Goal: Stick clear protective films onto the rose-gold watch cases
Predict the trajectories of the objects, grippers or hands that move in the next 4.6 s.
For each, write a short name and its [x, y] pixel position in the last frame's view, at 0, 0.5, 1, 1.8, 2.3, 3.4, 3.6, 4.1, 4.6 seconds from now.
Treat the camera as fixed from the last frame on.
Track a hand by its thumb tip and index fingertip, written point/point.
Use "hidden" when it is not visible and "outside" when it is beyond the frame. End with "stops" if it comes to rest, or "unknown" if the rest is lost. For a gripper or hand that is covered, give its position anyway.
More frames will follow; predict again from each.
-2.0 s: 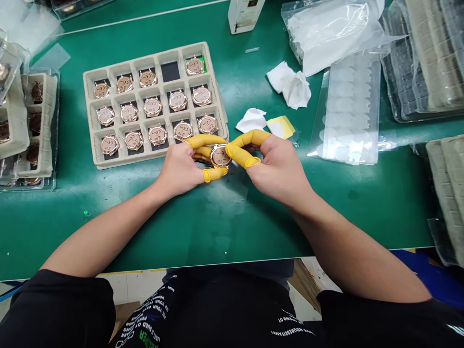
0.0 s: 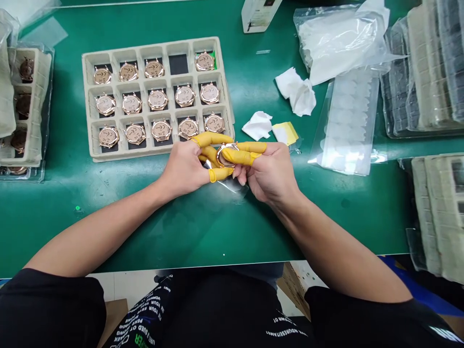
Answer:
rose-gold watch case: [227, 155] [227, 155] [233, 106] [193, 77] [174, 64] stops
rose-gold watch case: [154, 69] [154, 69] [154, 69] [151, 51] [220, 153] stops
small white wipe: [257, 125] [257, 125] [257, 125] [257, 125] [257, 125] outside outside [234, 155] [238, 160]
clear sheet of round films: [218, 203] [217, 206] [205, 203] [201, 211] [211, 207] [206, 203] [205, 204] [202, 206] [206, 199]
left hand: [230, 175]/[232, 143] [231, 177]/[233, 144] [234, 172]/[227, 130] [233, 171]/[232, 148] [230, 171]/[228, 142] stops
right hand: [221, 152]/[227, 157] [223, 169]/[226, 157] [222, 99]/[235, 92] [153, 61]/[154, 48] [216, 156]/[225, 131] unknown

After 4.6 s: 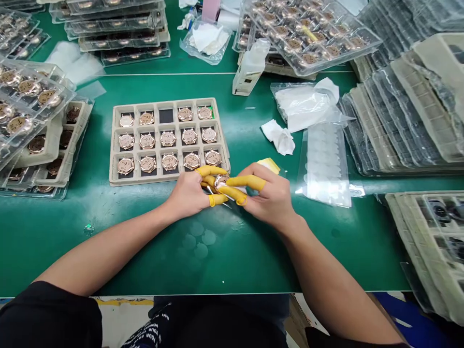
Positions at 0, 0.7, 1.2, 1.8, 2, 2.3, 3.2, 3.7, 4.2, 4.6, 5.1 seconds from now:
small white wipe: [233, 190] [250, 167] [247, 164] stops
clear sheet of round films: [207, 222] [210, 225] [218, 219] [219, 217] [220, 220] [218, 225] stops
right hand: [228, 181]/[228, 181] [240, 166]/[241, 163] [235, 185]/[233, 180] [243, 185]/[240, 186] [256, 188]/[259, 188] [225, 185]/[232, 183] stops

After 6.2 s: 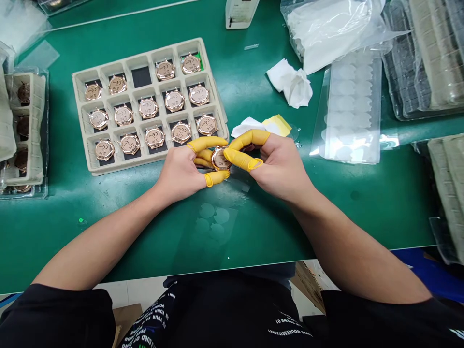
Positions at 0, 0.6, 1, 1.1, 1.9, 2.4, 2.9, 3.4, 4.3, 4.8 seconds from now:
rose-gold watch case: [220, 159] [221, 157] [224, 159] [225, 158] [222, 159] [221, 157] [224, 156] [234, 156] [138, 81] [138, 81]
rose-gold watch case: [117, 84] [117, 84] [117, 84] [117, 84] [117, 84] [117, 84] [117, 84] [117, 84] [117, 84] [100, 61]
clear sheet of round films: [218, 205] [216, 205] [216, 209] [217, 209] [213, 210] [213, 210] [204, 214] [204, 211] [203, 216] [202, 215]
left hand: [226, 178]/[227, 145] [226, 177]/[226, 144] [227, 179]/[227, 145] [227, 179]/[228, 145] [228, 178]/[226, 148] [228, 176]/[226, 146] [227, 174]/[227, 149] [226, 170]/[223, 163] stops
right hand: [219, 155]/[228, 157] [218, 164]/[225, 148] [217, 153]/[226, 161] [224, 145]/[230, 161] [209, 162]/[219, 162] [209, 167]/[218, 160] [229, 139]/[237, 107] [235, 164]/[233, 154] [125, 83]/[127, 78] [109, 82]/[103, 61]

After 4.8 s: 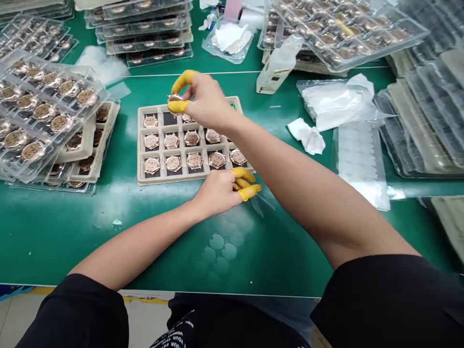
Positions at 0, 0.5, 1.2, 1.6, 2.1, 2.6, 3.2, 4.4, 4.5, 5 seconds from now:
rose-gold watch case: [175, 101] [256, 181] [249, 178] [247, 179] [247, 179] [249, 177] [249, 177] [250, 179] [250, 179] [245, 178]
small white wipe: hidden hidden [282, 162] [266, 180] [272, 175] [274, 163] [286, 153] stops
clear sheet of round films: [231, 232] [238, 229] [237, 223] [236, 224] [238, 220] [240, 222] [248, 219] [247, 222] [246, 223] [243, 223]
left hand: [257, 191]/[255, 187] [260, 202]/[258, 173] [254, 194]/[251, 169] [252, 194]/[251, 170] [252, 195]/[251, 170] [255, 194]/[251, 169] [262, 199]/[250, 167] [261, 199]/[252, 170] [260, 197]/[251, 169] [253, 195]/[251, 168]
right hand: [176, 114]/[176, 100] [255, 191]/[260, 163] [271, 163]/[269, 158] [256, 177]/[256, 177] [255, 174]/[253, 175] [264, 164]/[264, 159] [266, 179]/[256, 175] [287, 158]/[285, 158] [279, 166]/[278, 163] [255, 179]/[253, 178]

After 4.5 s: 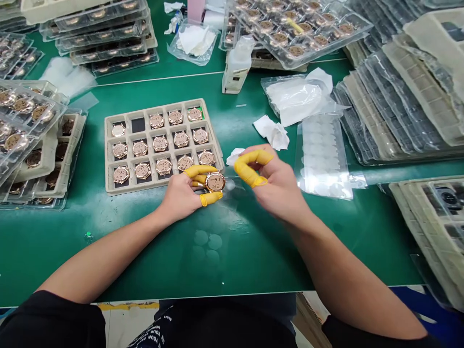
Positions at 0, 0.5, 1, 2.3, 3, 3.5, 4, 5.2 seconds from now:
yellow and white pad: [265, 163] [265, 163] [265, 163] [265, 154] [232, 176] [230, 178] [232, 177] [252, 167]
right hand: [236, 168]/[236, 165] [217, 182]/[218, 180] [217, 182]/[217, 180] [262, 166]/[272, 168] [229, 183]/[232, 188] [229, 184]/[229, 188] [240, 177]/[232, 182] [242, 162]/[251, 143]

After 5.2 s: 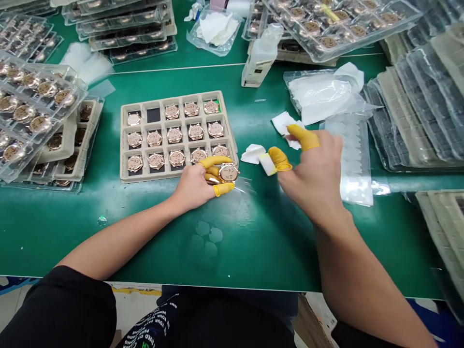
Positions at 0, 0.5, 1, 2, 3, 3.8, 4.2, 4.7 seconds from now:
rose-gold watch case: [228, 172] [157, 109] [156, 111] [153, 115] stops
rose-gold watch case: [134, 118] [134, 118] [129, 118] [234, 181] [225, 174] [224, 174] [229, 177] [228, 174]
small white wipe: [252, 154] [252, 154] [252, 154] [252, 154] [230, 175] [222, 171] [255, 151] [255, 151]
clear sheet of round films: [217, 219] [216, 223] [212, 227] [219, 222] [214, 218] [215, 221] [221, 217] [233, 218]
left hand: [233, 189]/[232, 164] [240, 191]/[236, 168] [226, 190]/[227, 186] [235, 199]/[237, 174] [230, 190]/[231, 167] [231, 191]/[227, 165] [232, 190]/[229, 167] [236, 192]/[228, 165]
right hand: [258, 158]/[270, 138] [172, 115]/[172, 109] [136, 128]/[132, 117] [222, 186]/[222, 165] [228, 173]/[231, 173] [229, 169]/[231, 171] [244, 172]/[240, 156] [252, 173]/[253, 176]

